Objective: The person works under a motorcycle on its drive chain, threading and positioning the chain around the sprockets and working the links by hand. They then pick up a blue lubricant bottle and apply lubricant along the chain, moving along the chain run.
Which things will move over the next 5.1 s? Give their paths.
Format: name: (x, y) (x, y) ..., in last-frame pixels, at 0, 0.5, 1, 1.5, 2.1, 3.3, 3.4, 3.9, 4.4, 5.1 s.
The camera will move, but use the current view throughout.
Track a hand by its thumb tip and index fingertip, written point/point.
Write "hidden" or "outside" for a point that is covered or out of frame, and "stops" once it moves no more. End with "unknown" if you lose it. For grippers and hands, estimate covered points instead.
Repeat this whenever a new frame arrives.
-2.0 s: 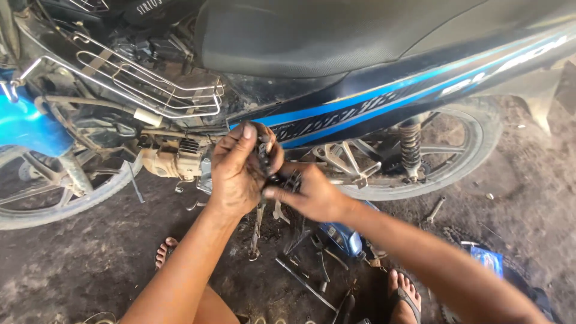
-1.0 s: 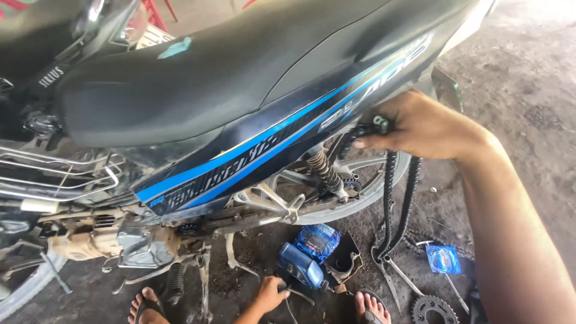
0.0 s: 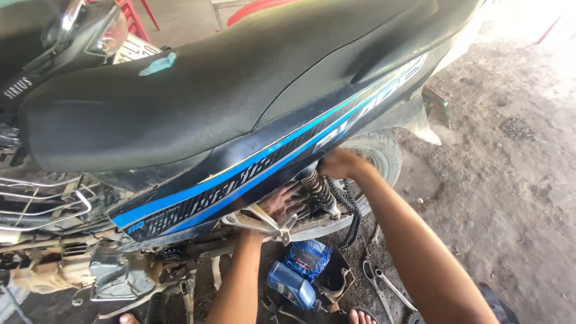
black motorcycle drive chain: (349, 205) (346, 199) (358, 182) (348, 192) (313, 203) (293, 209) stops
left hand: (278, 185)/(296, 180) (286, 179)/(293, 187) (281, 189)/(285, 198) (235, 214)/(239, 211) (171, 245)/(176, 247) (113, 249)/(114, 248) stops
right hand: (324, 170)/(324, 163) (323, 163)/(325, 164) (370, 190)/(373, 184) (392, 183)/(394, 177) (351, 184)/(356, 174) (338, 189)/(335, 178) (347, 182)/(345, 174) (363, 168)/(357, 151) (365, 171)/(358, 149) (348, 203)/(341, 190)

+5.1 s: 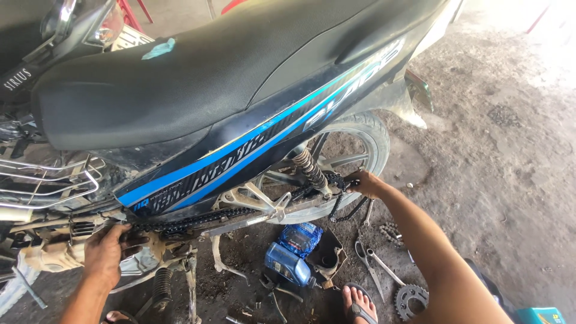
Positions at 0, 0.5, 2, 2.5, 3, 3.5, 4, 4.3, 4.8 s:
black motorcycle drive chain: (295, 194) (293, 196) (217, 220) (219, 219) (218, 216) (213, 221) (231, 217) (247, 208) (226, 216)
left hand: (125, 226)/(127, 226) (108, 231)/(111, 230) unknown
right hand: (346, 191)/(340, 179) (359, 164)/(356, 157) (344, 173)/(336, 162) (356, 178)/(345, 170) (347, 214)/(343, 207) (201, 274)/(208, 276) (200, 230)/(195, 232) (227, 222)/(227, 212) (261, 204)/(262, 196)

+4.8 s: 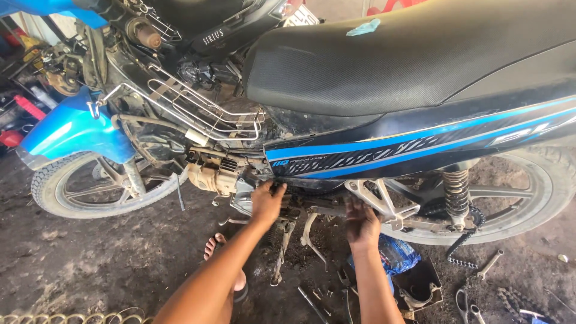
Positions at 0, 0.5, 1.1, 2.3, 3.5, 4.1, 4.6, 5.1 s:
left hand: (285, 186)/(279, 184) (301, 193)/(288, 192) (296, 193)/(281, 206) (290, 191)/(285, 207) (323, 220)/(319, 217) (292, 194)/(285, 211) (287, 196)/(285, 212) (287, 201)/(284, 213)
right hand: (364, 202)/(367, 196) (376, 203)/(375, 197) (374, 202)/(371, 200) (375, 204)/(370, 196) (374, 202)/(370, 195) (377, 205)/(369, 194) (364, 204)/(364, 194) (359, 202)/(360, 192)

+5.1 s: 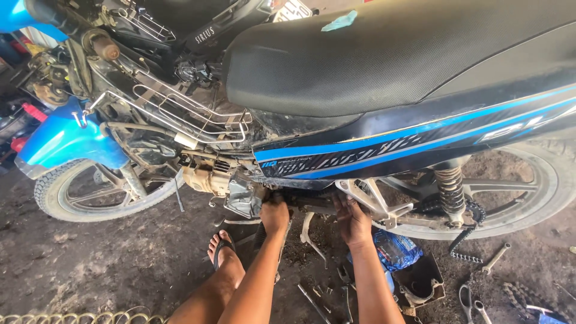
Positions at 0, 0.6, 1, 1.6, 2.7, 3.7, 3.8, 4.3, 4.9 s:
black motorcycle drive chain: (317, 195) (320, 196) (312, 198) (314, 198) (310, 201) (318, 198) (318, 197) (318, 198) (361, 206)
left hand: (281, 197)/(279, 209) (281, 192)/(278, 198) (276, 212)/(272, 208) (283, 213)/(283, 212) (315, 221)/(312, 224) (335, 225)/(335, 224) (339, 228)/(340, 227) (336, 224)/(334, 229) (342, 225)/(338, 226)
right hand: (350, 198)/(352, 187) (343, 195)/(344, 193) (332, 193)/(340, 186) (342, 194)/(341, 193) (332, 195)/(336, 195) (337, 216)/(340, 220) (339, 219)/(343, 215) (349, 226)/(358, 215) (415, 231)/(421, 231)

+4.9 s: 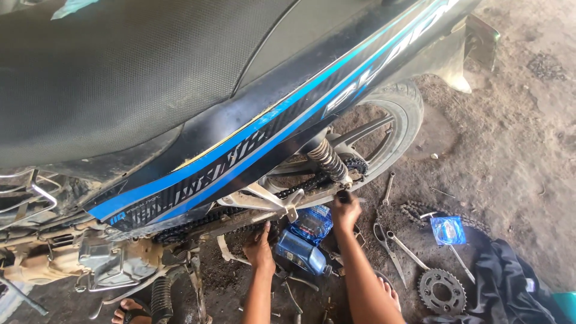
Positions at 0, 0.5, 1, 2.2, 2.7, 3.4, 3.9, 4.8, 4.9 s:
black motorcycle drive chain: (279, 194) (280, 193) (277, 190) (274, 188) (274, 188) (276, 185) (277, 184) (278, 186) (283, 184)
left hand: (267, 225)/(265, 227) (269, 223)/(265, 227) (270, 218)/(268, 220) (267, 222)/(269, 223) (268, 218)/(267, 226) (268, 214)/(264, 217) (267, 210)/(262, 212) stops
right hand: (337, 195)/(341, 192) (310, 201)/(310, 199) (292, 207)/(290, 206) (287, 201)/(284, 200) (287, 201)/(284, 202) (286, 201)/(287, 198) (287, 199)/(285, 197) (285, 205)/(283, 201) (285, 203)/(283, 202)

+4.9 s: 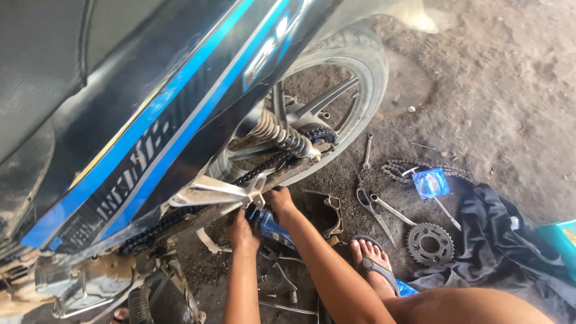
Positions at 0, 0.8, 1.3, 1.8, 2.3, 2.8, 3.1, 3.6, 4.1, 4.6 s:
black motorcycle drive chain: (256, 171) (259, 170) (262, 175) (281, 161) (279, 159) (277, 162) (272, 162) (269, 165) stops
left hand: (243, 204)/(241, 200) (243, 205)/(240, 203) (244, 207)/(235, 211) (245, 205)/(244, 203) (244, 201)/(246, 199) (247, 209)/(253, 217) (241, 208)/(252, 213) (240, 204)/(239, 201) stops
right hand: (261, 191)/(259, 190) (264, 190)/(261, 190) (269, 191)/(264, 191) (278, 183)/(273, 185) (271, 201)/(257, 195) (266, 180)/(256, 182) (260, 182)/(252, 183) (261, 186)/(257, 188) stops

